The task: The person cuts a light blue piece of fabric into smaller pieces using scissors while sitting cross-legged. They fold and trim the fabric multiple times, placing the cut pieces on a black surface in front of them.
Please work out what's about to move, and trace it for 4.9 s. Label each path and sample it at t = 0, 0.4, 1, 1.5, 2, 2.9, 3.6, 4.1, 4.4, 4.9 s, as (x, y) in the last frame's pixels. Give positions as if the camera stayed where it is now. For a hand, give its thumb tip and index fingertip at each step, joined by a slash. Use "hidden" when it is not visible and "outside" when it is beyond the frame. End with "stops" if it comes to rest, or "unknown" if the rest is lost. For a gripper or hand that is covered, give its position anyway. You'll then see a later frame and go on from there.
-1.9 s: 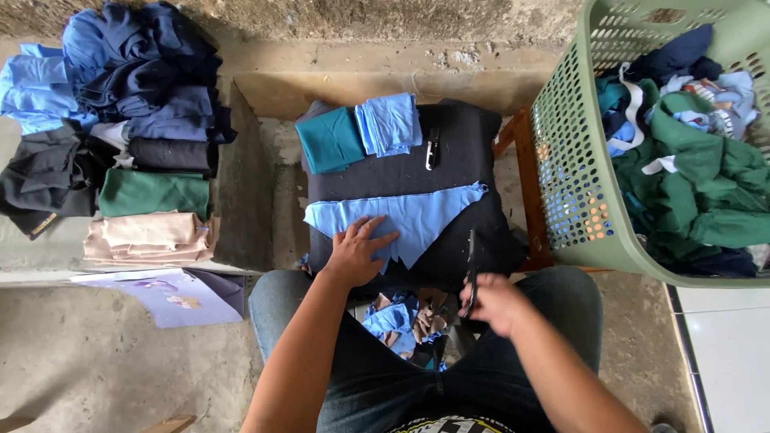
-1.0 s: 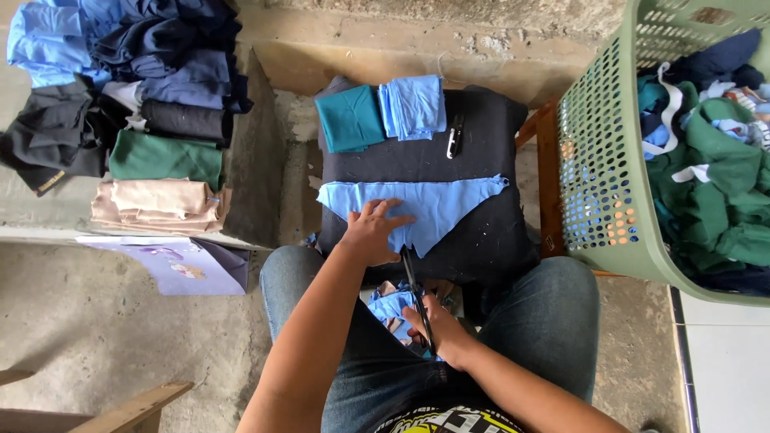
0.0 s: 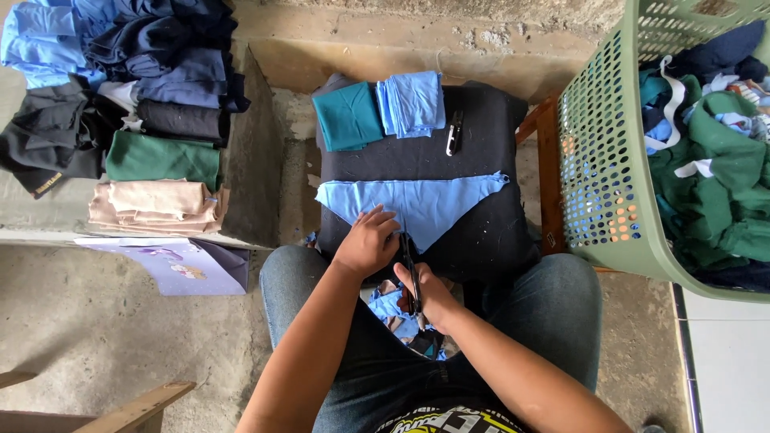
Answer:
black-handled scissors: (413, 275) (413, 271) (414, 257) (410, 271) (411, 272) (411, 279) stops
left hand: (397, 239)/(399, 229) (398, 229)/(399, 221) (400, 236)/(402, 226) (394, 246)/(399, 237) (395, 246)/(401, 236) (398, 251)/(398, 233) (392, 233)/(391, 198) stops
right hand: (397, 265)/(403, 279) (397, 267)/(404, 286) (394, 243)/(404, 267) (389, 260)/(402, 276) (395, 257)/(404, 272) (396, 266)/(400, 285) stops

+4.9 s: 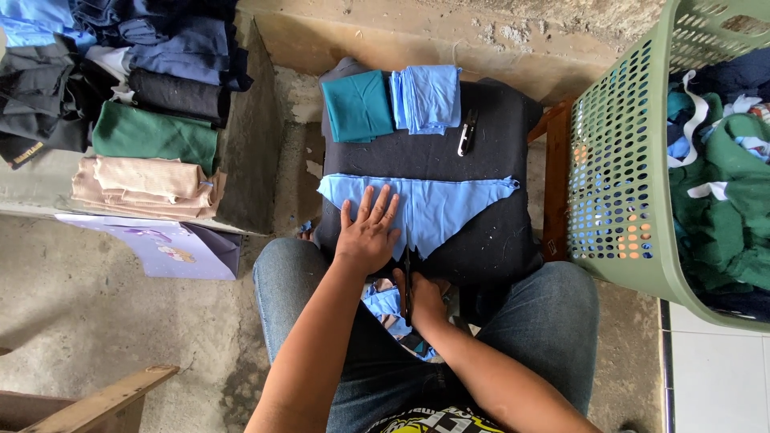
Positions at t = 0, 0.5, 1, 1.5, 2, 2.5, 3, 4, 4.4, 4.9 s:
black-handled scissors: (408, 283) (408, 283) (419, 282) (423, 276) (416, 259) (416, 252) (412, 246) (409, 248) (408, 250) (409, 257)
left hand: (396, 233)/(397, 196) (397, 234)/(397, 196) (401, 264)/(393, 223) (384, 232)/(386, 225) (397, 237)/(394, 228) (400, 239)/(399, 233) (401, 246)/(398, 236) (391, 208)/(390, 178) stops
right hand: (394, 268)/(401, 290) (394, 269)/(401, 292) (407, 270)/(408, 302) (413, 266)/(408, 306) (397, 236)/(400, 281) (393, 231)/(398, 275) (392, 219)/(396, 272) (396, 225)/(397, 267) (395, 226)/(397, 274) (394, 233)/(400, 275)

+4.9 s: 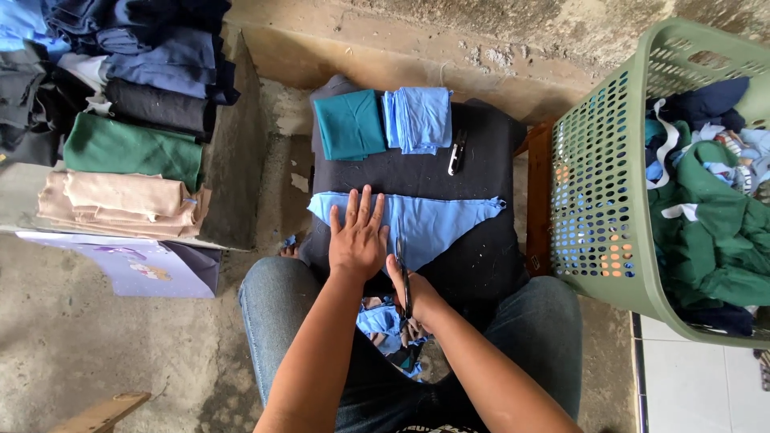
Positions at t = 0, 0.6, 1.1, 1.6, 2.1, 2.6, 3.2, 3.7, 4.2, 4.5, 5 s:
black-handled scissors: (403, 277) (401, 277) (402, 279) (402, 280) (404, 278) (426, 286) (478, 334) (481, 346) (477, 347) (468, 344) (466, 345)
light blue fabric piece: (404, 225) (404, 225) (404, 226) (405, 225) (404, 226) (398, 230) (430, 292) (438, 307) stops
right hand: (388, 253)/(393, 295) (383, 255)/(394, 307) (388, 256)/(394, 306) (389, 260)/(397, 303) (384, 263)/(397, 300) (419, 296)/(422, 308) (479, 354)/(465, 350) (488, 372)/(465, 358) (488, 376)/(477, 362) (459, 365)/(470, 360) (464, 373)/(466, 360)

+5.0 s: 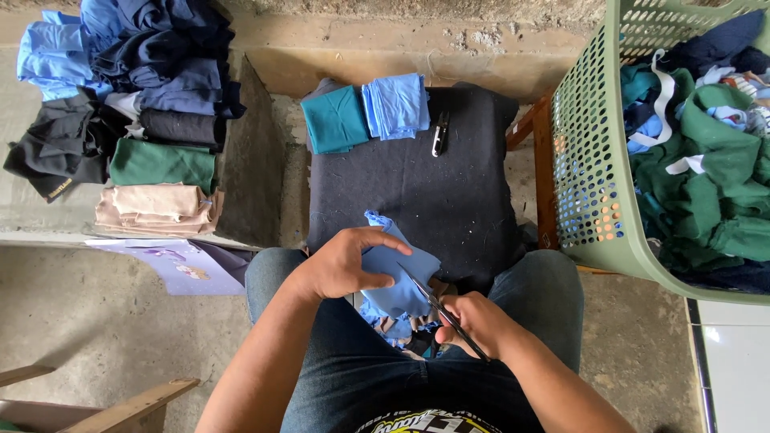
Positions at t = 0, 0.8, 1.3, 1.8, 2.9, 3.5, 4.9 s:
black-handled scissors: (442, 310) (441, 311) (437, 309) (434, 309) (431, 312) (430, 313) (430, 323)
light blue fabric piece: (398, 272) (400, 275) (402, 278) (400, 277) (401, 290) (401, 293) (403, 306)
left hand: (394, 284)/(411, 256) (395, 291)/(414, 257) (399, 295)/(417, 261) (394, 291)/(413, 258) (398, 304)/(415, 264) (399, 307)/(418, 262) (410, 322)/(426, 282)
right hand: (433, 333)/(448, 327) (438, 342)/(448, 330) (434, 340)/(437, 329) (429, 338)/(439, 329) (431, 343)/(435, 334) (431, 344)/(434, 335) (437, 353)/(435, 351)

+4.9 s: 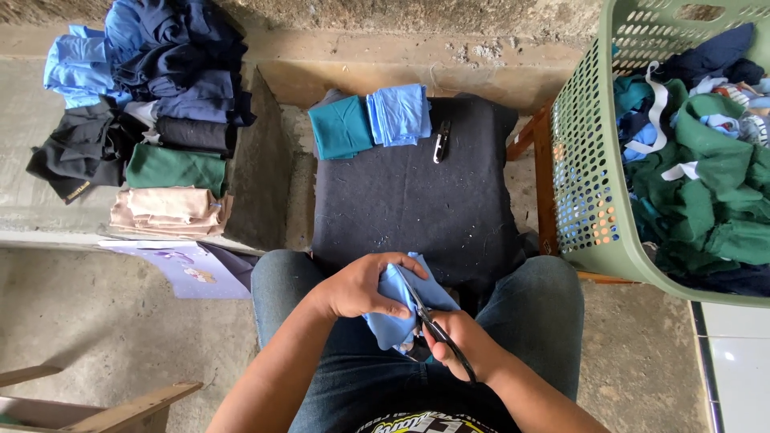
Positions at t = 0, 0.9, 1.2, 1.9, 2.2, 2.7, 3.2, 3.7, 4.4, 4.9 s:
black-handled scissors: (428, 320) (441, 336) (445, 331) (450, 332) (444, 325) (452, 315) (499, 253) (492, 250) (498, 194) (450, 252)
light blue fabric piece: (402, 302) (387, 305) (388, 312) (392, 322) (393, 324) (395, 326) (391, 327) (394, 329) (377, 263) (387, 246)
light blue fabric offcut: hidden (421, 257) (431, 261) (441, 265) (441, 271) (442, 267) (436, 263) (438, 272) (439, 202) (438, 211)
left hand: (409, 317)/(425, 280) (395, 322)/(418, 260) (398, 333)/(428, 261) (405, 339)/(437, 262) (408, 341)/(438, 264) (408, 341)/(437, 266) (396, 338)/(431, 258) (405, 345)/(443, 282) (377, 265)/(371, 209) (380, 235)/(360, 201)
right hand: (435, 347)/(434, 348) (447, 372)/(445, 357) (451, 367)/(431, 343) (455, 366)/(430, 344) (458, 364)/(451, 349) (455, 362)/(454, 340) (463, 270)/(468, 265) (452, 267)/(468, 263) (447, 210)/(463, 204) (410, 292)/(425, 263)

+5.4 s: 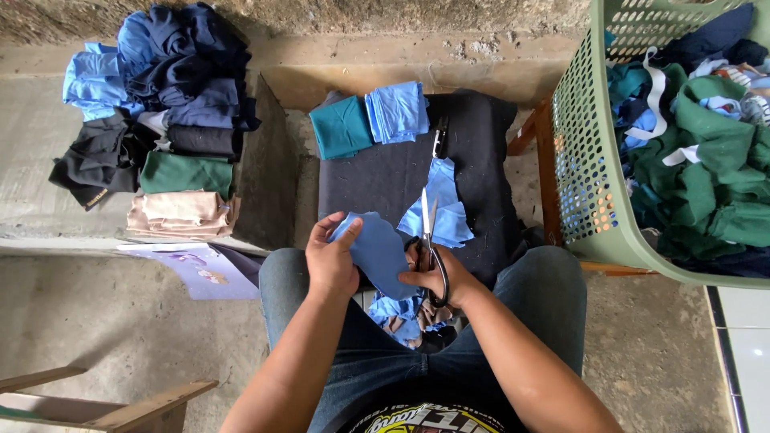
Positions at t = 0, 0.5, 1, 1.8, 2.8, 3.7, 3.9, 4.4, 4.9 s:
black-handled scissors: (430, 244) (440, 246) (444, 248) (447, 235) (457, 240) (483, 230) (491, 224) (465, 211) (441, 300)
light blue fabric piece: (379, 254) (388, 247) (390, 253) (385, 240) (386, 244) (400, 238) (404, 237) (398, 251) (388, 250)
left hand: (359, 220)/(341, 215) (365, 239)/(345, 227) (370, 235)/(355, 243) (368, 247)/(341, 233) (389, 258)/(390, 270) (386, 254)/(383, 259) (376, 241)/(373, 253) (390, 262)/(383, 262) (387, 250)/(381, 251)
right hand: (397, 277)/(412, 267) (425, 260)/(440, 254) (434, 268)/(448, 265) (439, 257)/(448, 253) (442, 258)/(455, 256) (459, 246)/(473, 239) (470, 234)/(482, 228) (449, 224)/(460, 216) (427, 290)/(433, 320)

